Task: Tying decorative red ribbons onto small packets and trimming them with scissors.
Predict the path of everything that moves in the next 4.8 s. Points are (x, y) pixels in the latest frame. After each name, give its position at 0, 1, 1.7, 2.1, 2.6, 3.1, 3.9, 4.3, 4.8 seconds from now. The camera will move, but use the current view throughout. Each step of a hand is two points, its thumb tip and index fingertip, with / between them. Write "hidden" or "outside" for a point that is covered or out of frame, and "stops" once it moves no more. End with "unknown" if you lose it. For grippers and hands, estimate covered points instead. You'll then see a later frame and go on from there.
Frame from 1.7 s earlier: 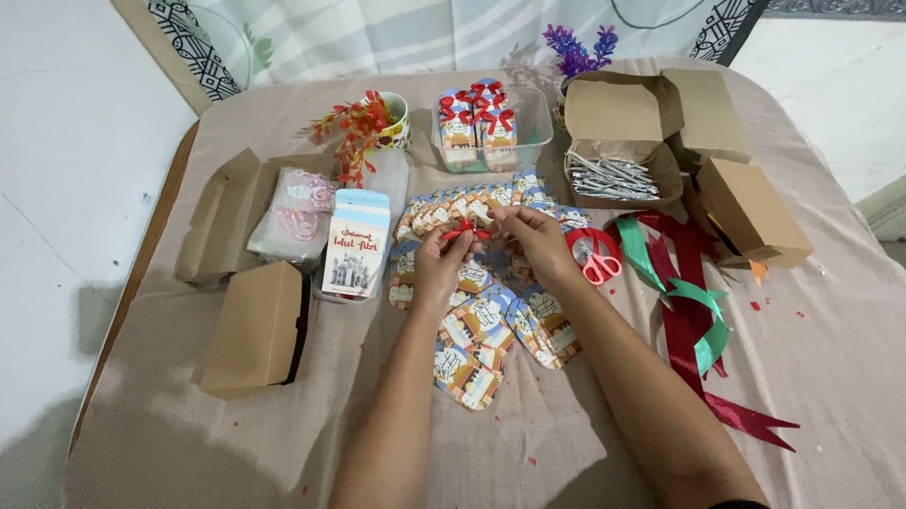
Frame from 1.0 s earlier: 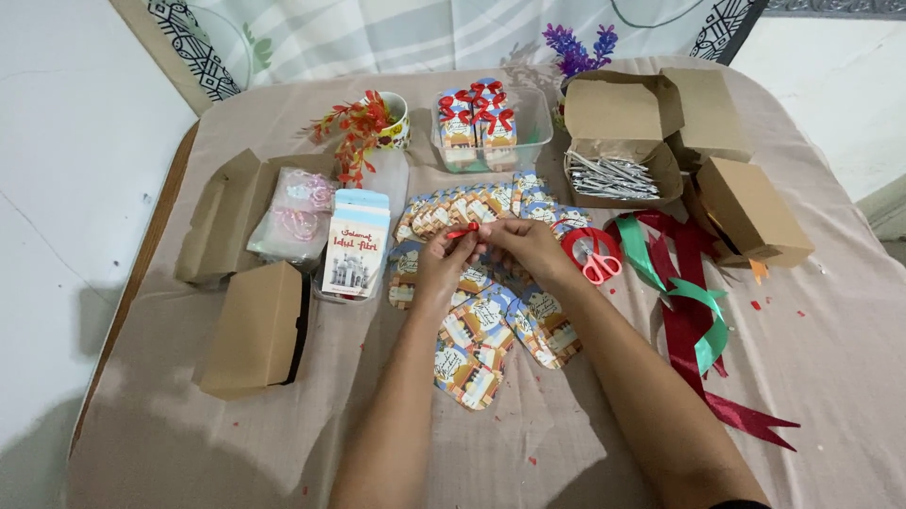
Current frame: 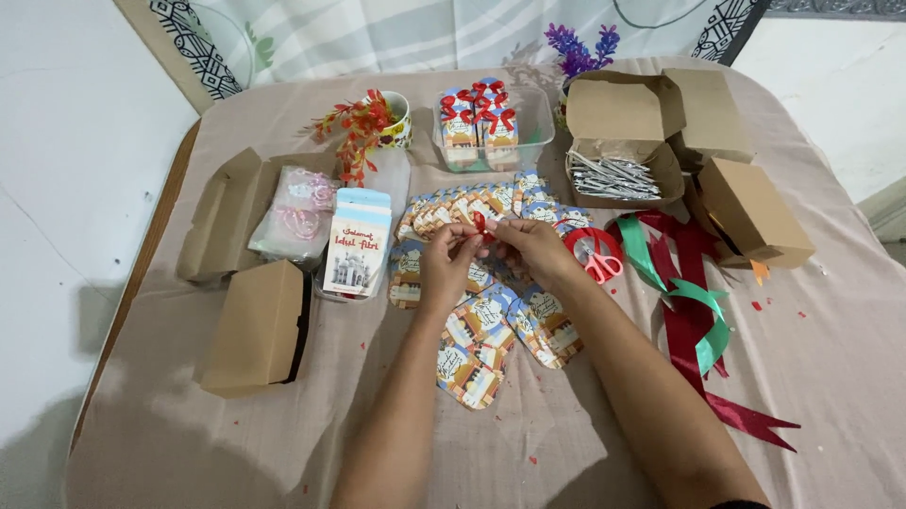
small red ribbon bow: (480, 226) (483, 222) (478, 224) (472, 234) (464, 253) (465, 249) (460, 247) (460, 244) (485, 216)
left hand: (476, 237)/(477, 234) (482, 238)/(481, 235) (479, 236)/(479, 231) (482, 231)/(477, 231) (468, 232)/(464, 238) (467, 233)/(463, 236) (464, 231)/(463, 230) (464, 232)/(462, 231) (485, 275)/(466, 246)
right hand: (490, 223)/(490, 238) (487, 228)/(488, 236) (489, 224)/(489, 226) (487, 239)/(484, 234) (474, 252)/(474, 246) (471, 249)/(472, 238) (471, 242)/(469, 234) (474, 240)/(473, 236) (494, 218)/(498, 215)

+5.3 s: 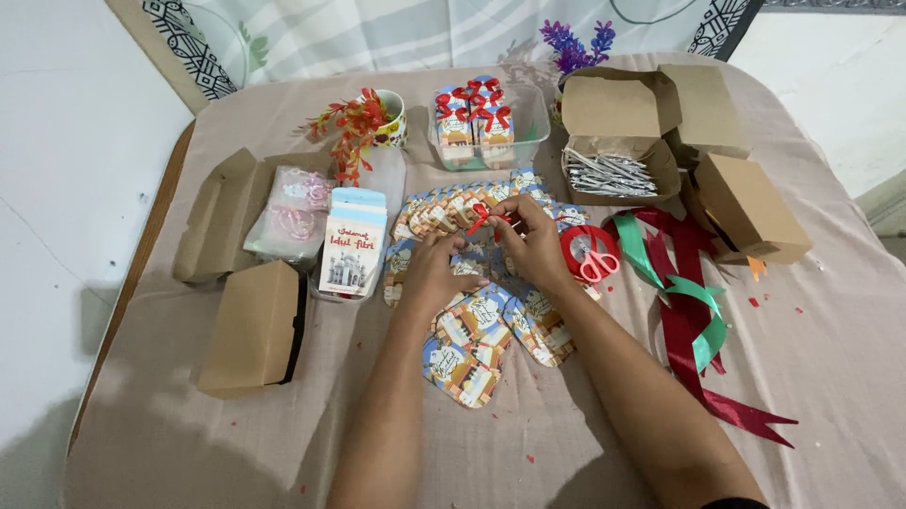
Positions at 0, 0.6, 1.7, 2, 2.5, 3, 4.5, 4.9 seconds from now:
small red ribbon bow: (481, 215) (485, 213) (484, 213) (487, 209) (477, 225) (473, 225) (464, 230) (461, 228)
blue and brown printed gift tag: (469, 264) (449, 253) (458, 254) (461, 255) (459, 260) (458, 260) (469, 261) (471, 260)
left hand: (486, 281)/(461, 245) (440, 224)/(433, 219) (452, 226)/(454, 220) (454, 225)/(457, 226) (450, 227)/(453, 226) (461, 231)/(457, 225) (458, 226)/(462, 229) (469, 225)/(466, 216)
right hand: (490, 217)/(494, 214) (492, 217)/(493, 212) (487, 217)/(492, 211) (491, 210)/(493, 206) (481, 229)/(482, 226) (479, 229)/(480, 223) stops

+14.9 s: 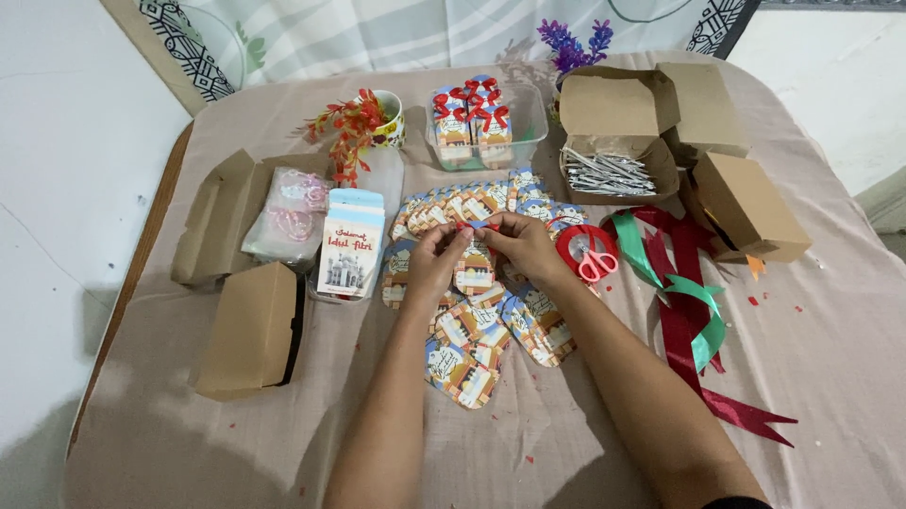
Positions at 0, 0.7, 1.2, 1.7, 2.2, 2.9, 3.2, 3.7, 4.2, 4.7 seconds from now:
small red ribbon bow: (469, 225) (471, 226) (467, 226) (469, 223) (472, 223) (472, 228) (473, 226) (471, 219) (474, 216) (483, 198)
blue and brown printed gift tag: (474, 259) (476, 259) (474, 256) (474, 253) (476, 253) (476, 255) (477, 255) (472, 246) (471, 236) (477, 222)
left hand: (470, 232)/(468, 233) (473, 237)/(471, 232) (471, 234)/(468, 230) (478, 244)/(469, 236) (482, 245)/(469, 239) (480, 242)/(471, 247) (482, 241)/(473, 249) (474, 235)/(466, 236) (477, 234)/(464, 227) (491, 248)/(473, 238)
right hand: (477, 233)/(477, 234) (481, 233)/(479, 230) (484, 229)/(481, 228) (482, 223)/(484, 225) (482, 229)/(483, 231) (480, 231)/(481, 229) (483, 225)/(482, 226) (489, 213)/(483, 211) (492, 223)/(489, 224) (500, 210)/(498, 208)

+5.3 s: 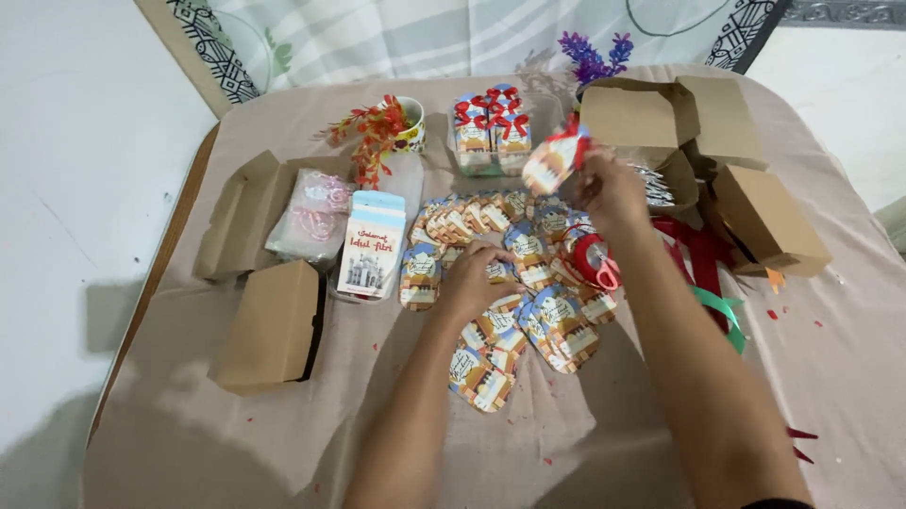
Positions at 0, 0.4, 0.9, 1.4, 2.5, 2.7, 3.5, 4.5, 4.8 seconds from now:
small red ribbon bow: (573, 139) (543, 76) (491, 105) (499, 108) (510, 126) stops
blue and brown printed gift tag: (553, 160) (527, 103) (496, 119) (503, 125) (511, 142) stops
blue and brown printed gift tag: (528, 256) (528, 256) (528, 256) (528, 256) (528, 256) (528, 256) (529, 249) (536, 221) (526, 218)
left hand: (521, 294)/(510, 263) (515, 287)/(507, 259) (501, 285)/(502, 254) (497, 285)/(499, 260) (519, 286)/(514, 266) (520, 284)/(514, 265) (502, 270)/(505, 255) (499, 260)/(499, 249) (503, 245)/(495, 241)
right hand: (583, 164)/(592, 163) (559, 92)/(565, 92) (492, 114)/(490, 106) (493, 134)/(493, 121) (628, 124)/(623, 122) (627, 172)/(624, 174) (521, 271)/(521, 220) (551, 199)/(552, 199) (546, 193)/(543, 191)

